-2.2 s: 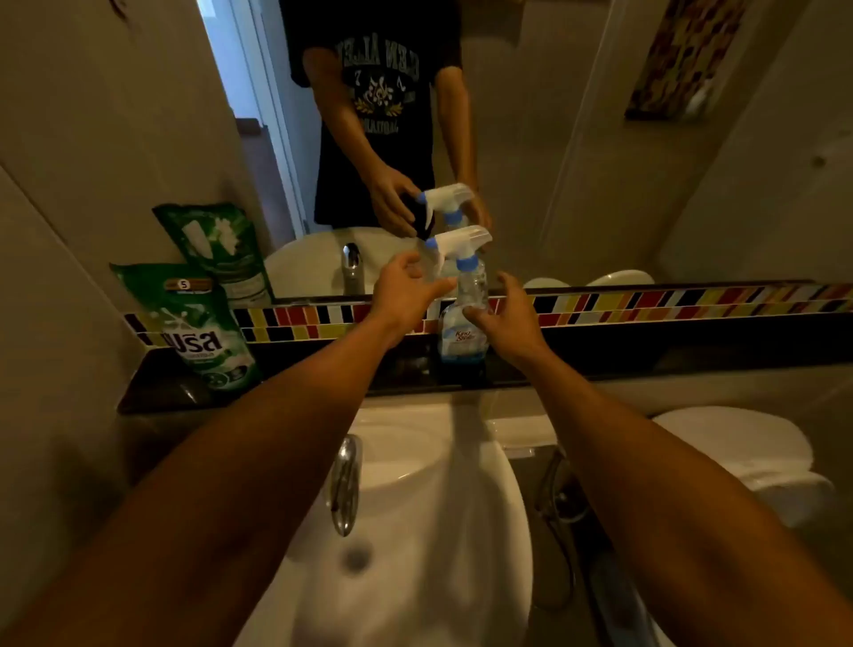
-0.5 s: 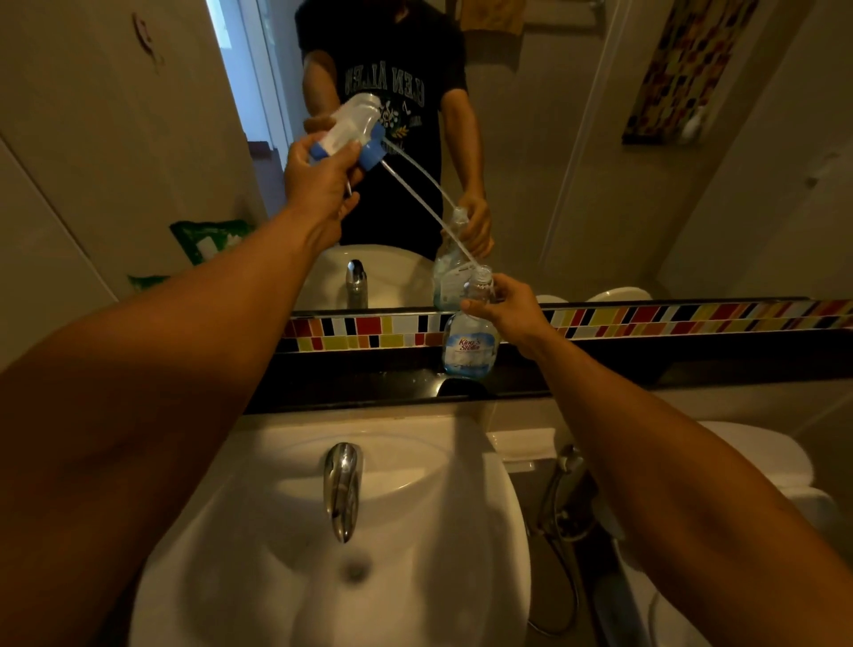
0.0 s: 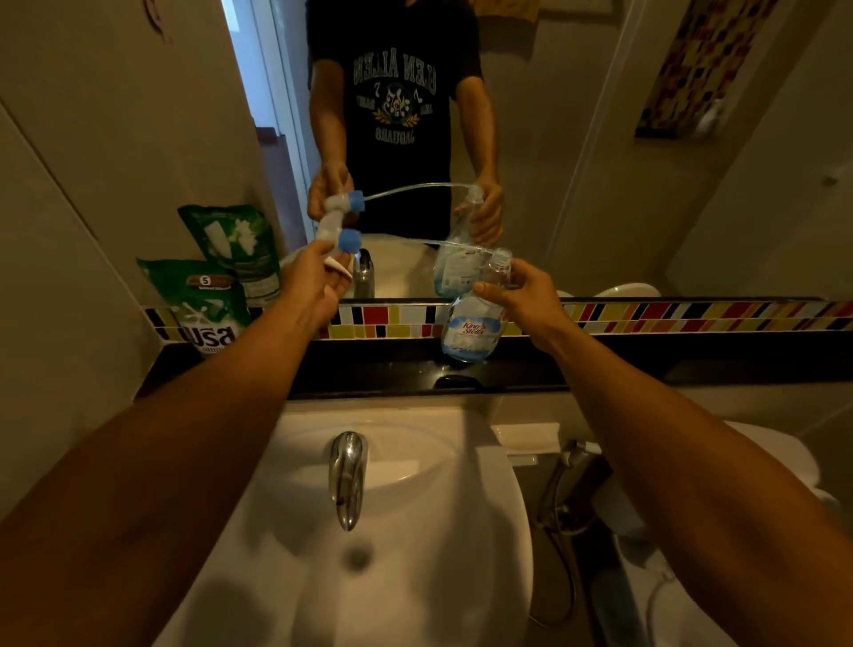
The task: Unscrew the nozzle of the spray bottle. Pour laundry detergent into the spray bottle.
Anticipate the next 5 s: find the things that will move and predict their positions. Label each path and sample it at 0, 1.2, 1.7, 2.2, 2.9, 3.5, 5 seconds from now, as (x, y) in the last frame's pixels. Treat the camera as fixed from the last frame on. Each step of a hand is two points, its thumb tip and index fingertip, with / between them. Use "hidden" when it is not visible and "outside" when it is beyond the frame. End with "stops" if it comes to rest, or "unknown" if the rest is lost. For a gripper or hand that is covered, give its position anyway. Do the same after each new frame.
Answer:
clear spray bottle with blue label: (477, 315) (415, 332) stops
white and blue spray nozzle: (335, 240) (343, 358) (346, 359) (341, 359) (341, 359) (341, 359) hidden
green laundry detergent pouch: (204, 310) (204, 310) (204, 310) (204, 310) (208, 319) (218, 313) (361, 295)
left hand: (337, 244)/(338, 243) (338, 367)/(329, 368) (343, 370)/(335, 376) (253, 377)/(240, 358) (162, 320)/(173, 294) (180, 306)/(185, 309) (321, 260)/(326, 213)
right hand: (481, 290)/(486, 269) (408, 311)/(416, 284) (430, 338)/(447, 314) (343, 357)/(344, 336) (252, 340)/(253, 316) (272, 339)/(267, 346) (356, 331)/(413, 279)

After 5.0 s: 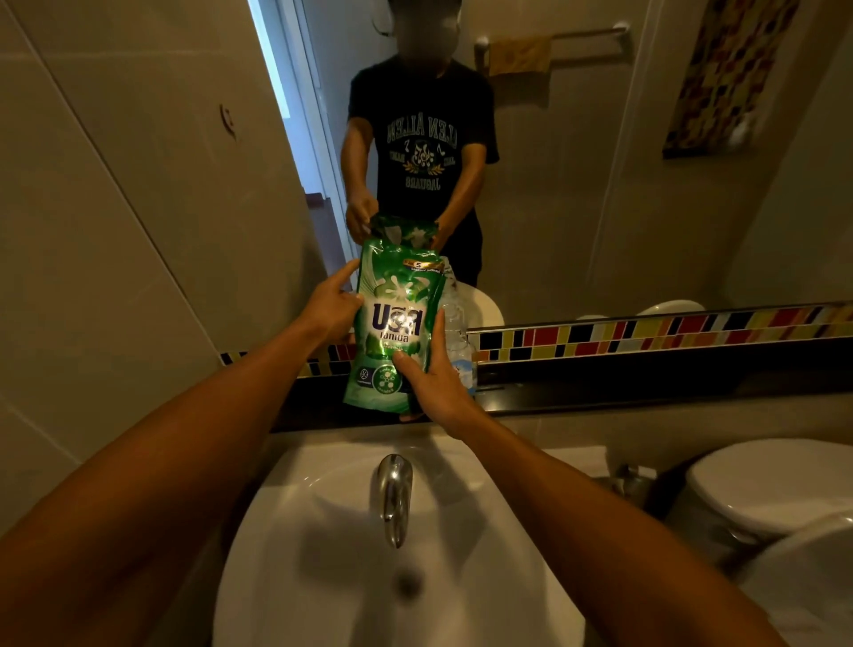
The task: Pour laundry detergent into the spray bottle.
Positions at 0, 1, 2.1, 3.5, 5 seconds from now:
green laundry detergent pouch: (395, 324) (386, 335) (381, 335) (379, 329) (377, 326)
left hand: (360, 298)/(363, 259) (359, 304)/(369, 269) (361, 297)/(371, 265) (360, 288)/(372, 255) (359, 280)/(373, 250)
right hand: (392, 356)/(440, 308) (382, 361)/(433, 323) (375, 359)/(431, 327) (374, 349)/(432, 319) (368, 344)/(420, 312)

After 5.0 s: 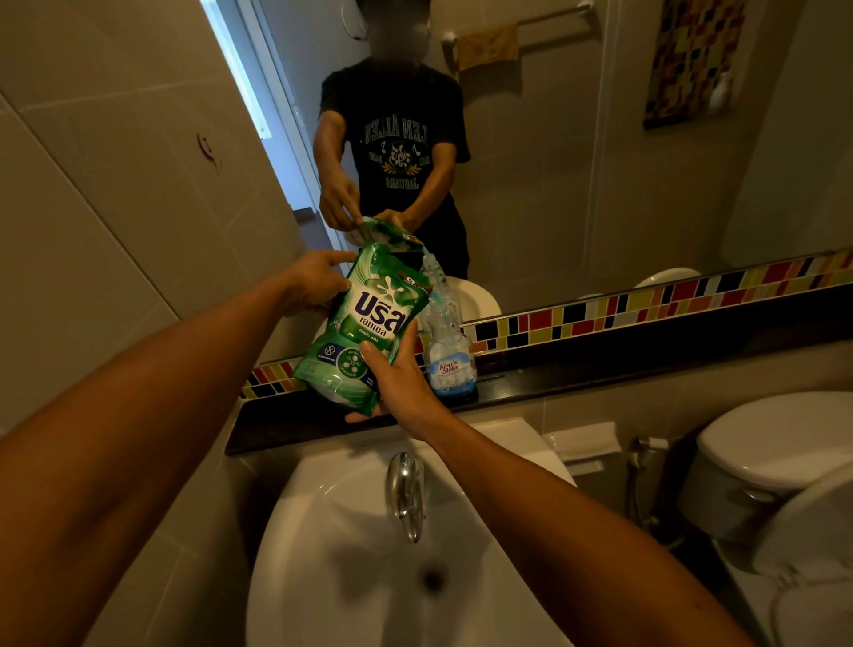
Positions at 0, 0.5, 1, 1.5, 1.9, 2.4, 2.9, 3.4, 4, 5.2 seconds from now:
green laundry detergent pouch: (368, 328) (366, 327) (363, 326) (362, 325) (362, 323) (364, 323) (377, 337) (399, 355) (395, 358) (229, 382)
left hand: (346, 286)/(357, 256) (346, 285)/(357, 254) (343, 282)/(355, 253) (343, 280)/(354, 251) (342, 279)/(354, 250) (345, 279)/(355, 250) (353, 303)/(357, 271) (363, 337)/(371, 325) (361, 349)/(364, 348) (194, 394)/(193, 392)
right hand: (360, 347)/(408, 311) (358, 345)/(409, 311) (357, 343)/(409, 309) (353, 343)/(406, 313) (353, 343)/(404, 312) (354, 343)/(408, 311) (374, 360)/(424, 323) (399, 386)/(443, 334) (428, 355)/(416, 348) (266, 361)/(256, 363)

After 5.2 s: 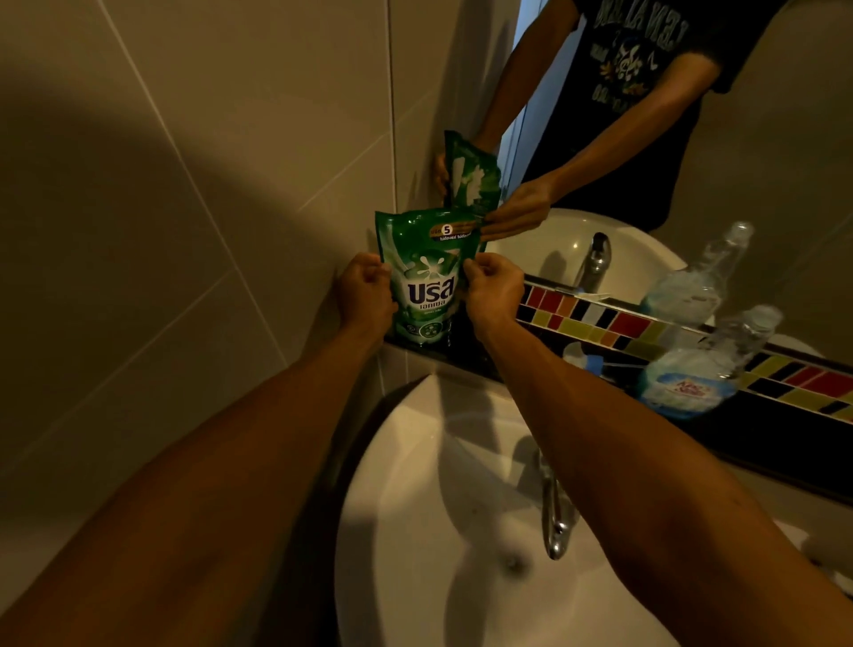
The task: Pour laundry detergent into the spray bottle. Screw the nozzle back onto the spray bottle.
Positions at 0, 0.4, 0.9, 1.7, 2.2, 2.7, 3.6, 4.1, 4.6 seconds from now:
clear spray bottle with blue label: (700, 371) (700, 371) (700, 371) (699, 367) (696, 369) (730, 389) (731, 483) (704, 472) (705, 462)
white and blue spray nozzle: (580, 359) (580, 359) (580, 359) (583, 362) (578, 359) (576, 305) (603, 175) (692, 209) (767, 292)
left hand: (382, 267)/(386, 265) (400, 292)/(384, 284) (533, 375)/(523, 342) (600, 369)/(576, 346) (589, 374)/(571, 362) (598, 312)/(571, 292) (631, 183)/(610, 152) (710, 237)/(705, 183) (767, 324)/(793, 266)
right hand: (469, 265)/(462, 263) (486, 295)/(495, 276) (609, 388)/(622, 365) (697, 387)/(753, 341) (689, 388)/(714, 356) (721, 404)/(743, 370) (715, 495)/(746, 459) (692, 490)/(718, 443) (694, 474)/(714, 424)

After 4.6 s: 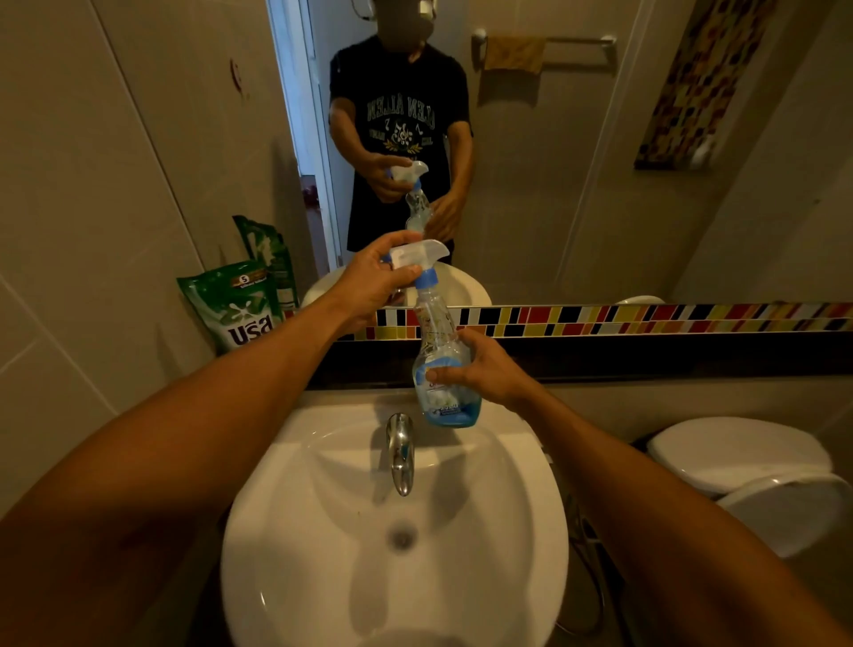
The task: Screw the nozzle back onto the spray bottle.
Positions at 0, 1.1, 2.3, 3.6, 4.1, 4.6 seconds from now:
clear spray bottle with blue label: (445, 368) (448, 370) (439, 355) (433, 353) stops
left hand: (417, 271)/(420, 241) (430, 287)/(427, 249) (421, 269)/(410, 236) stops
right hand: (431, 373)/(439, 343) (436, 374)/(443, 347) (424, 358)/(433, 334) (421, 354)/(426, 334) stops

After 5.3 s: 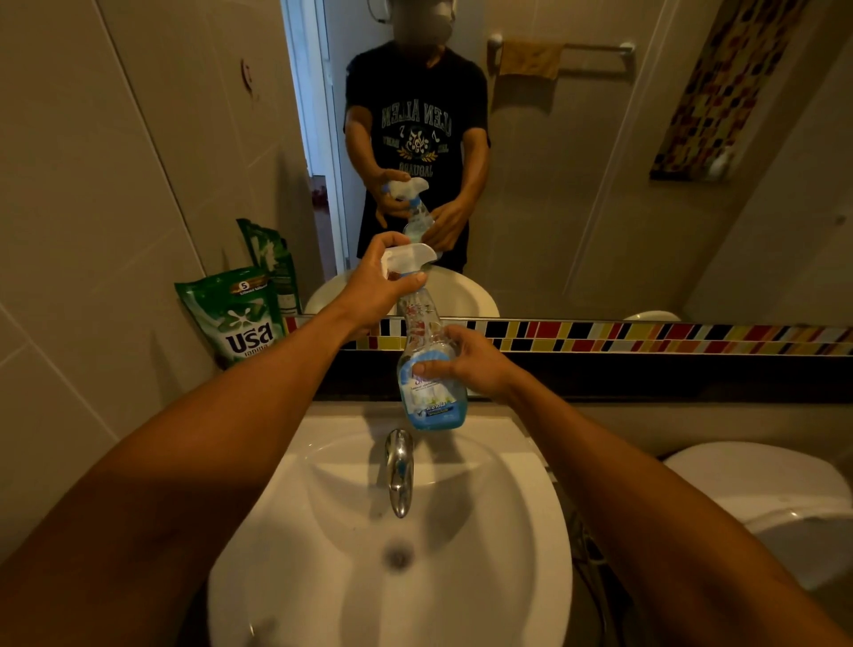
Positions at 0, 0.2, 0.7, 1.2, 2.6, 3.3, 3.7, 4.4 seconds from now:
clear spray bottle with blue label: (429, 368) (431, 369) (431, 367) (431, 367) (431, 374) (447, 360) (463, 348) (493, 344)
white and blue spray nozzle: (409, 260) (412, 261) (410, 259) (410, 259) (413, 259) (430, 262) (470, 263) (485, 275)
left hand: (423, 279)/(409, 245) (416, 281)/(410, 245) (416, 280)/(409, 245) (423, 279)/(409, 245) (428, 278)/(420, 244) (438, 290)/(405, 225) (440, 343)/(434, 315) (477, 346)/(471, 329)
right hand: (417, 368)/(424, 346) (419, 369)/(426, 346) (416, 367)/(424, 345) (420, 365)/(425, 344) (427, 371)/(422, 353) (439, 367)/(445, 341) (463, 357)/(470, 328) (498, 346)/(504, 321)

